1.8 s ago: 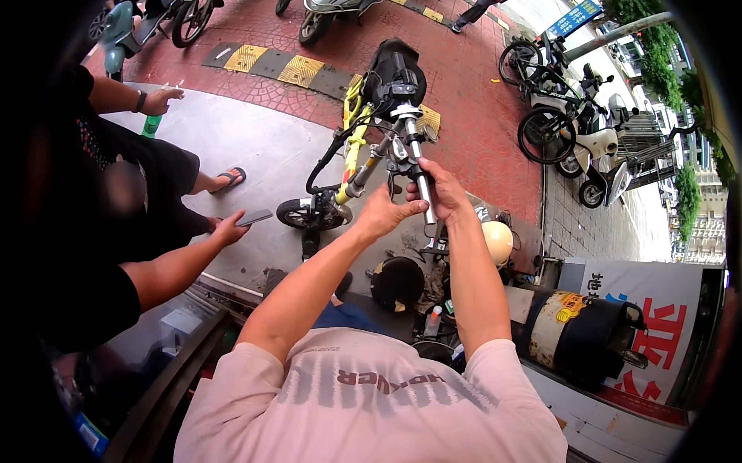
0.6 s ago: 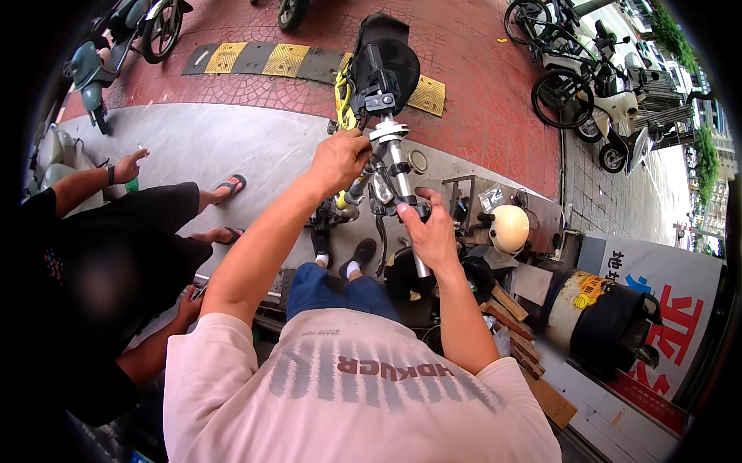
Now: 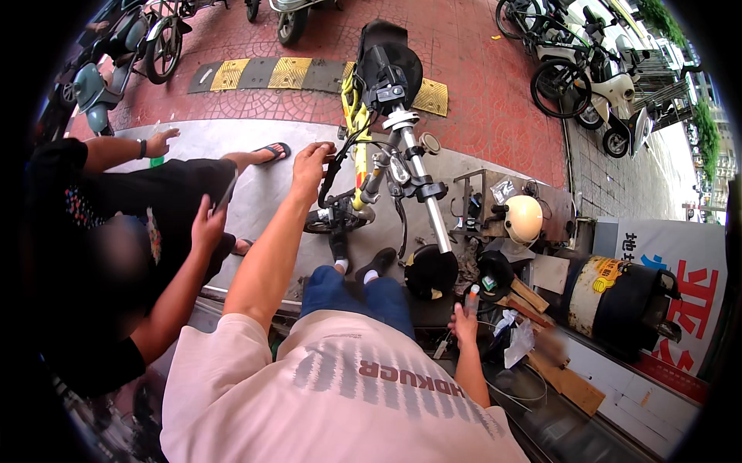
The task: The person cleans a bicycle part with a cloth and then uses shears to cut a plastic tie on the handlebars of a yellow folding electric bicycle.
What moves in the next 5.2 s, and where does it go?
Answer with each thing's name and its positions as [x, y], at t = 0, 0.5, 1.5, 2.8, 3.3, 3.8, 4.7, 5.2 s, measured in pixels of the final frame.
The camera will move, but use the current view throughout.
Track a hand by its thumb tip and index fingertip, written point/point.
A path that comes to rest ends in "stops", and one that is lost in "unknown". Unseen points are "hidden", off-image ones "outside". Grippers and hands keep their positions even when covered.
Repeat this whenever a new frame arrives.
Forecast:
black sleeved cable bundle: [330, 171] [340, 187] hidden hidden hidden hidden hidden hidden
left hand: [325, 146]/[332, 146] [342, 163]/[346, 165] [456, 353]/[453, 349] [544, 453]/[547, 453] [569, 458]/[578, 449] [568, 456]/[575, 447] [549, 440]/[554, 439] [466, 458]/[468, 452]
right hand: [456, 305]/[458, 309] [426, 367]/[424, 368] [324, 411]/[318, 410] [454, 443]/[452, 440] [482, 432]/[481, 430] [516, 424]/[515, 422] outside outside

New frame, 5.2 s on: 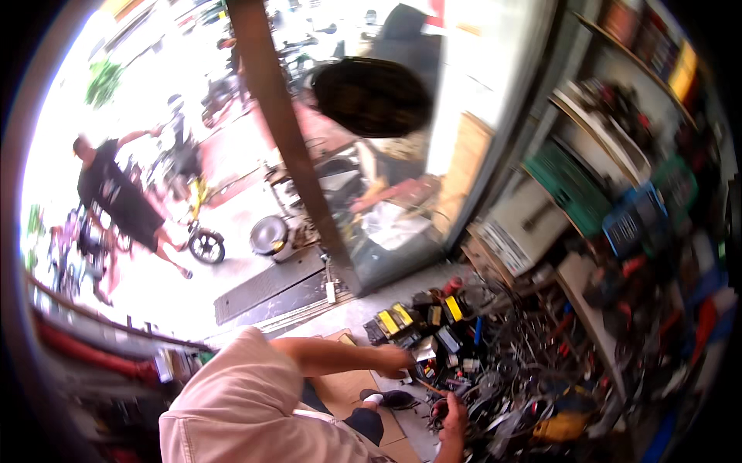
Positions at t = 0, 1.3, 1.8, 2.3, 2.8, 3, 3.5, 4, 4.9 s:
black-handled metal shears: [431, 390] [199, 211] [146, 172] [141, 179] [177, 154] [185, 155] [181, 145] [178, 147] [176, 155]
black sleeved cable bundle: hidden [169, 208] [169, 208] [169, 208] [175, 206] [179, 203] [189, 196] [187, 195] [177, 199]
left hand: [404, 377]/[407, 368] [164, 295]/[167, 298] [147, 204]/[151, 205] [158, 184]/[160, 184] [170, 174]/[174, 174] [176, 171]/[179, 171] [180, 168]/[182, 168] stops
right hand: [457, 396]/[445, 396] [196, 203]/[199, 215] [144, 166]/[147, 178] [137, 180]/[144, 179] [171, 157]/[177, 158] [180, 157]/[188, 154] [175, 148]/[186, 145] [172, 149]/[184, 146] [173, 157]/[182, 147]

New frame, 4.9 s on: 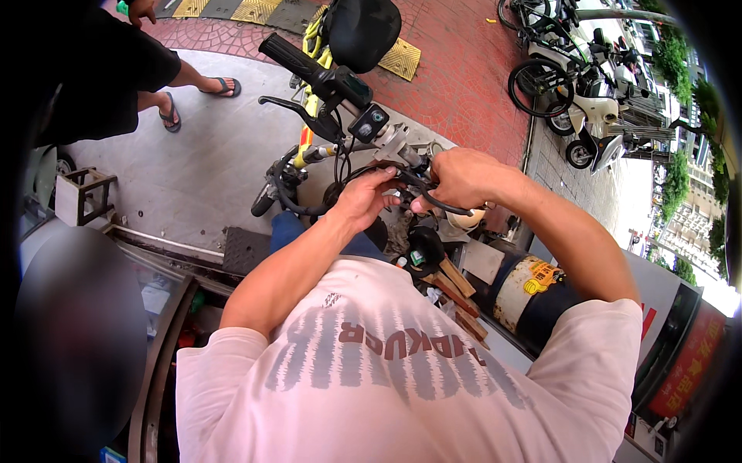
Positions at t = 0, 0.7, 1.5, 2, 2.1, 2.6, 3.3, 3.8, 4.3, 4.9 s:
black-handled metal shears: [427, 194] [430, 202] [495, 172] [412, 229] [412, 232] [393, 244] [354, 254] [335, 252] [335, 253] [329, 254]
left hand: [391, 168]/[398, 167] [395, 178]/[400, 167] [372, 213]/[376, 211] [319, 208]/[324, 203] [317, 208]/[322, 203] [308, 180]/[312, 184] [305, 208]/[313, 200] [305, 218]/[305, 208] stops
right hand: [419, 209]/[453, 192] [420, 217]/[443, 209] [504, 157]/[466, 163] [397, 249]/[412, 225] [396, 249]/[412, 227] [377, 256]/[394, 246] [339, 260]/[350, 259] [321, 251]/[332, 259] [326, 250]/[326, 260] [319, 247]/[321, 260]

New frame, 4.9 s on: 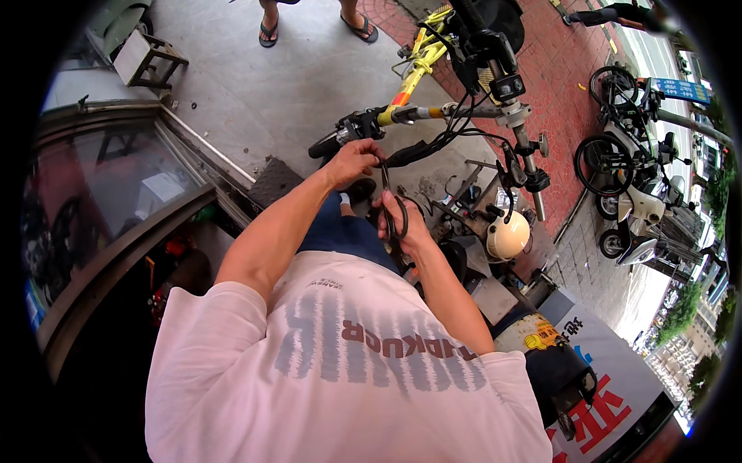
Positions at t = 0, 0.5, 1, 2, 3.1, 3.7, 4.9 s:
black-handled metal shears: [391, 204] [402, 197] [411, 179] [404, 155] [401, 169] [403, 172] [420, 215]
black sleeved cable bundle: [399, 157] [407, 160] [417, 162] [412, 148] [413, 161] [411, 163] [405, 166]
left hand: [376, 162]/[382, 158] [382, 163]/[391, 159] [391, 155]/[392, 170] [378, 139]/[392, 131] [381, 142]/[395, 140] [377, 144]/[391, 143] [355, 165]/[366, 167]
right hand: [386, 191]/[377, 208] [392, 180]/[392, 206] [399, 173]/[409, 197] [397, 140]/[396, 170] [386, 179]/[393, 183] [391, 176]/[398, 184] [400, 210]/[415, 211]

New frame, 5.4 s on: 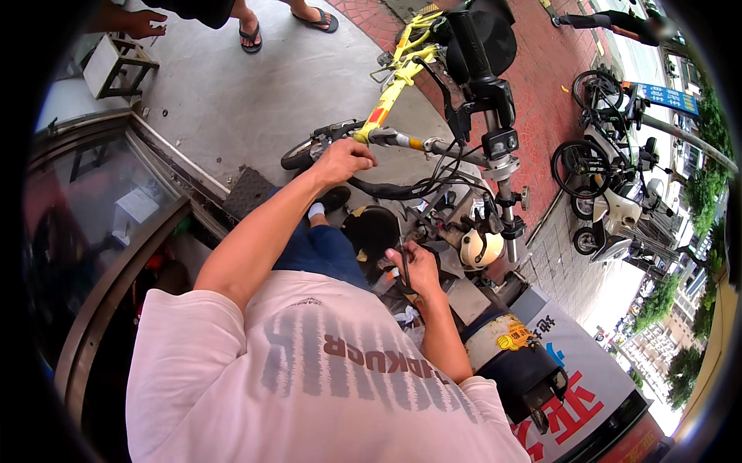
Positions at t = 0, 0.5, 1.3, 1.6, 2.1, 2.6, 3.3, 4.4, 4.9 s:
black-handled metal shears: [403, 255] [405, 257] [408, 264] [413, 253] [374, 236] [369, 238] [368, 245] [379, 252] [417, 246]
black sleeved cable bundle: [380, 190] [377, 187] [332, 166] [359, 167] [363, 185] [362, 188] [358, 190] [358, 189] [385, 188]
left hand: [365, 161]/[368, 161] [378, 178]/[380, 184] [285, 118]/[288, 118] [358, 151]/[369, 144] [360, 191]/[372, 190] [358, 192]/[367, 196] [354, 192]/[362, 194] [358, 188]/[368, 188] [404, 184]/[413, 186]
right hand: [389, 252]/[403, 255] [392, 253]/[401, 257] [398, 261]/[406, 265] [398, 251]/[405, 253] [364, 233]/[363, 249] [359, 232]/[354, 248] [362, 237]/[356, 255] [370, 248]/[363, 251] [410, 240]/[403, 257]

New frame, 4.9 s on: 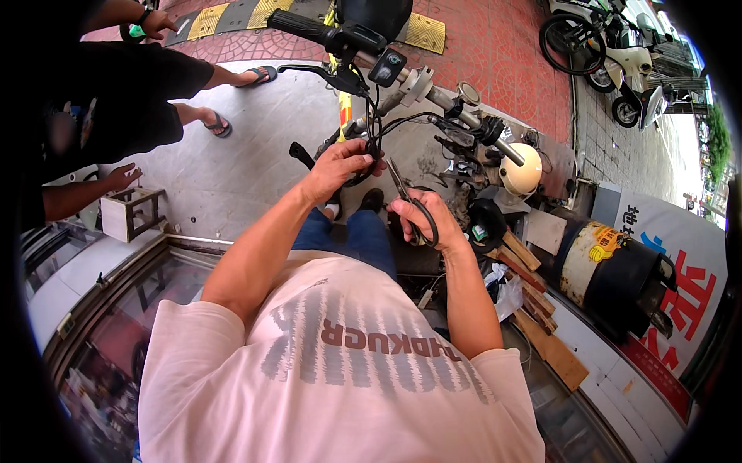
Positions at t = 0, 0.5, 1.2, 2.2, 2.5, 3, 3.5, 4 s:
black-handled metal shears: [409, 204] [403, 206] [406, 203] [401, 208] [395, 206] [403, 201] [396, 211] [403, 215]
black sleeved cable bundle: [362, 171] [351, 180] [349, 180] [357, 173] [357, 171] [359, 169] [360, 169] [362, 163]
left hand: [367, 159]/[379, 155] [354, 166]/[358, 167] [338, 174]/[339, 170] [366, 155]/[366, 155] [366, 164]/[366, 162] [366, 160]/[363, 157] [365, 159]/[366, 157] [363, 147]/[360, 141]
right hand: [395, 203]/[407, 221] [392, 197]/[386, 208] [396, 190]/[389, 204] [389, 204]/[390, 216] [385, 206]/[390, 221] [392, 188]/[395, 218] [385, 210]/[392, 228] [396, 202]/[387, 218]

